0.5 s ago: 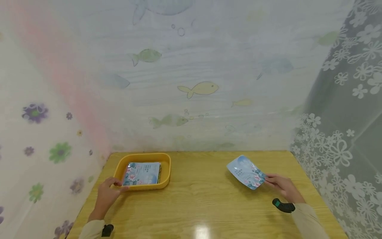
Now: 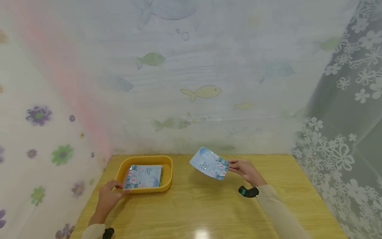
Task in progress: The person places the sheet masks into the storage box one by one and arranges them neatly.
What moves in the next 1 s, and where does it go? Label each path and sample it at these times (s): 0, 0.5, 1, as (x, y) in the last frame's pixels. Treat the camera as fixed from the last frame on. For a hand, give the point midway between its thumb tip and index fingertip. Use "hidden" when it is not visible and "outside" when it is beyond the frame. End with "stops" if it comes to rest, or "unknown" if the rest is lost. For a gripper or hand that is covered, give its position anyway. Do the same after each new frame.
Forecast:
light blue floral sheet mask packet: (209, 163) (173, 164) (152, 170)
right hand: (228, 162) (190, 158) (170, 160)

